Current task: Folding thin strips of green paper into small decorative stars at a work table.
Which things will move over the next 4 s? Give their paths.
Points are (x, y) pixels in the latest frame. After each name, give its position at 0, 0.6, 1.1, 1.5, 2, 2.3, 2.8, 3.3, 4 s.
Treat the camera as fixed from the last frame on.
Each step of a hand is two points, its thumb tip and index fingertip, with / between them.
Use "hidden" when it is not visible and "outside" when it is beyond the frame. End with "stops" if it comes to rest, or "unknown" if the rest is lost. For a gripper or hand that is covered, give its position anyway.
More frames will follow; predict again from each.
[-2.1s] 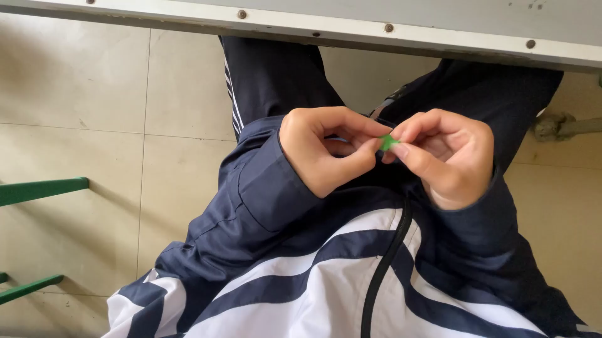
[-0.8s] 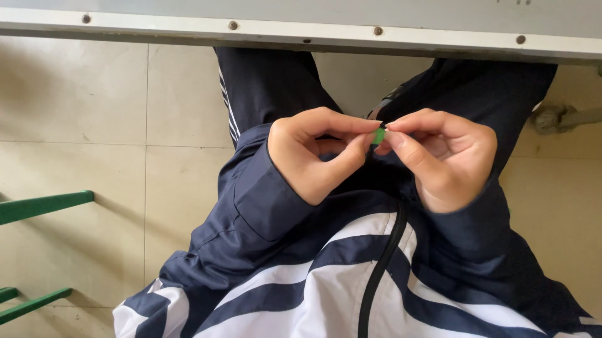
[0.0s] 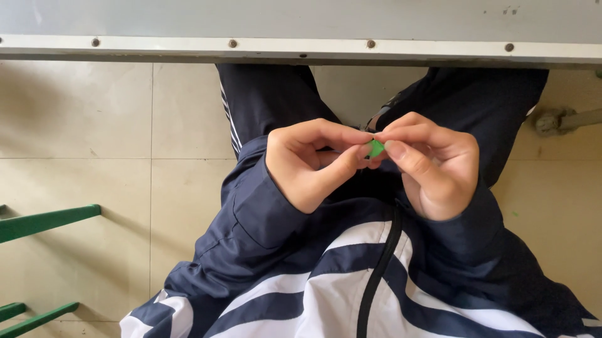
small green paper star: (375, 148) (372, 144) (375, 141) (374, 139) (374, 141) (375, 144) (377, 144) (360, 152) (352, 146)
left hand: (366, 148)/(371, 142) (364, 149)/(350, 133) (364, 147)/(368, 134) (364, 146)/(368, 135) (363, 146)/(367, 133) (363, 149)/(370, 139) (374, 155)/(375, 134) (352, 145)/(359, 132) (348, 149)/(347, 107)
right hand: (391, 144)/(381, 140) (384, 151)/(383, 148) (383, 142)/(381, 147) (385, 142)/(378, 148) (383, 146)/(380, 150) (378, 149)/(380, 149) (381, 149)/(387, 150) (373, 146)/(374, 144) (349, 154)/(354, 137)

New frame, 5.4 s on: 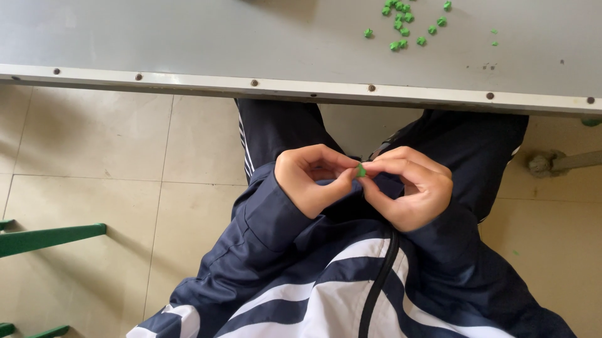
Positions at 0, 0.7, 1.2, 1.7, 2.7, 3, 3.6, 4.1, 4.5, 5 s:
small green paper star: (360, 171) (361, 184) (359, 188) (356, 193) (354, 201) (358, 203) (360, 203) (360, 205) (358, 205) (364, 202)
left hand: (356, 174)/(356, 163) (350, 186)/(351, 182) (350, 191)/(348, 187) (348, 193)/(346, 192) (345, 200)/(345, 203) (347, 198)/(347, 200) (353, 203)/(352, 202) (352, 204)/(348, 205) (352, 203)/(351, 206) (354, 200)/(352, 201)
right hand: (356, 176)/(364, 168) (357, 193)/(366, 179) (357, 198)/(366, 185) (354, 200)/(363, 189) (352, 209)/(357, 197) (353, 214)/(356, 196) (355, 217)/(362, 197) (352, 220)/(360, 202) (350, 216)/(359, 202) (354, 219)/(360, 197)

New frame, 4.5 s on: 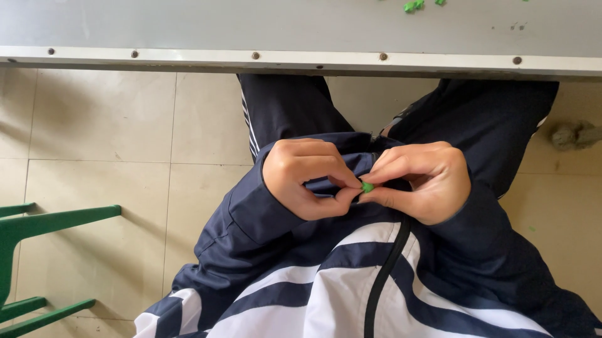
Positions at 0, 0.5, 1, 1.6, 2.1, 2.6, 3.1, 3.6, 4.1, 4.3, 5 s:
small green paper star: (367, 187) (373, 183) (392, 172) (387, 176) (381, 183) (376, 189) (378, 187) (383, 193) (381, 193) (380, 194) (374, 199)
left hand: (360, 184)/(358, 188) (362, 181)/(360, 183) (383, 175)/(387, 147) (384, 183)/(391, 167) (369, 181)/(374, 182) (365, 182)/(367, 187) (367, 179)/(366, 183) (366, 179)/(373, 186) (370, 190)/(371, 193) (371, 188)/(370, 192) (366, 188)/(364, 195)
right hand: (358, 198)/(368, 184) (363, 201)/(369, 178) (410, 183)/(366, 166) (391, 188)/(376, 172) (372, 194)/(385, 178) (369, 199)/(379, 183) (369, 198)/(379, 182) (372, 212)/(381, 185) (364, 213)/(382, 190) (364, 213)/(382, 192) (383, 210)/(379, 187)

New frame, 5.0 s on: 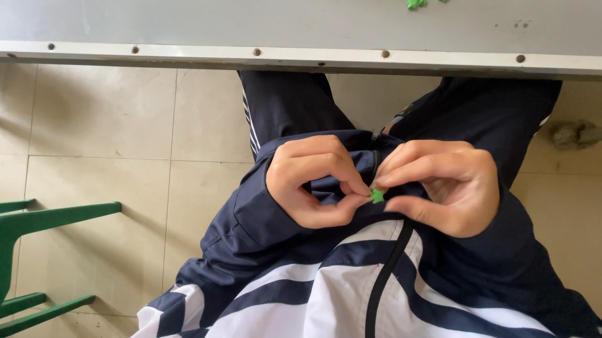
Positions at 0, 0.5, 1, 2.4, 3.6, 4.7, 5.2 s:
small green paper star: (376, 196) (377, 201) (381, 186) (364, 162) (417, 28) (412, 32) (412, 32)
left hand: (368, 185)/(366, 193) (371, 194)/(368, 196) (370, 183)/(370, 179) (365, 168)/(367, 159) (366, 98)/(365, 101) (366, 96)/(367, 98) (368, 97)/(371, 97)
right hand: (385, 207)/(381, 185) (383, 197)/(389, 198) (390, 182)/(394, 182) (397, 160)/(393, 158) (425, 11)/outside outside outside

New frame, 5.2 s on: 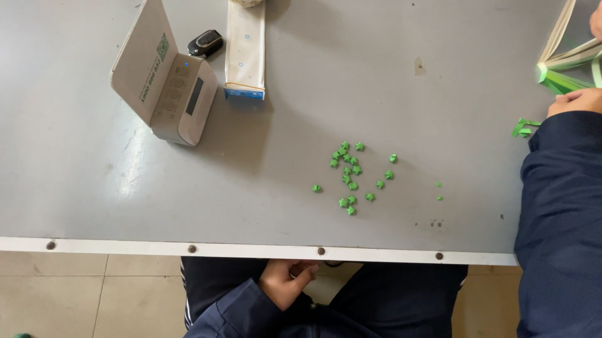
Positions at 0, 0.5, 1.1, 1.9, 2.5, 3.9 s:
right hand: (564, 98)/(558, 105) (589, 116)/(585, 111) (571, 100)/(580, 105) (542, 89)/(555, 93) (541, 95)/(548, 104) (545, 77)/(551, 84)

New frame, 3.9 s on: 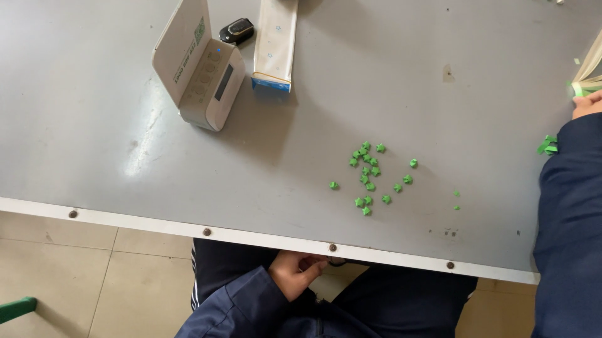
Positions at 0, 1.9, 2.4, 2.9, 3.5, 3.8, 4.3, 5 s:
bunch of green paper strips: hidden hidden (394, 73) (282, 159) (247, 173) stops
left hand: (323, 263)/(329, 257) (330, 264)/(331, 261) (283, 234)/(274, 201) (260, 194)/(257, 185) (221, 203)/(214, 191) (198, 195)/(195, 182) (263, 133)/(254, 132) (189, 125)/(183, 116)

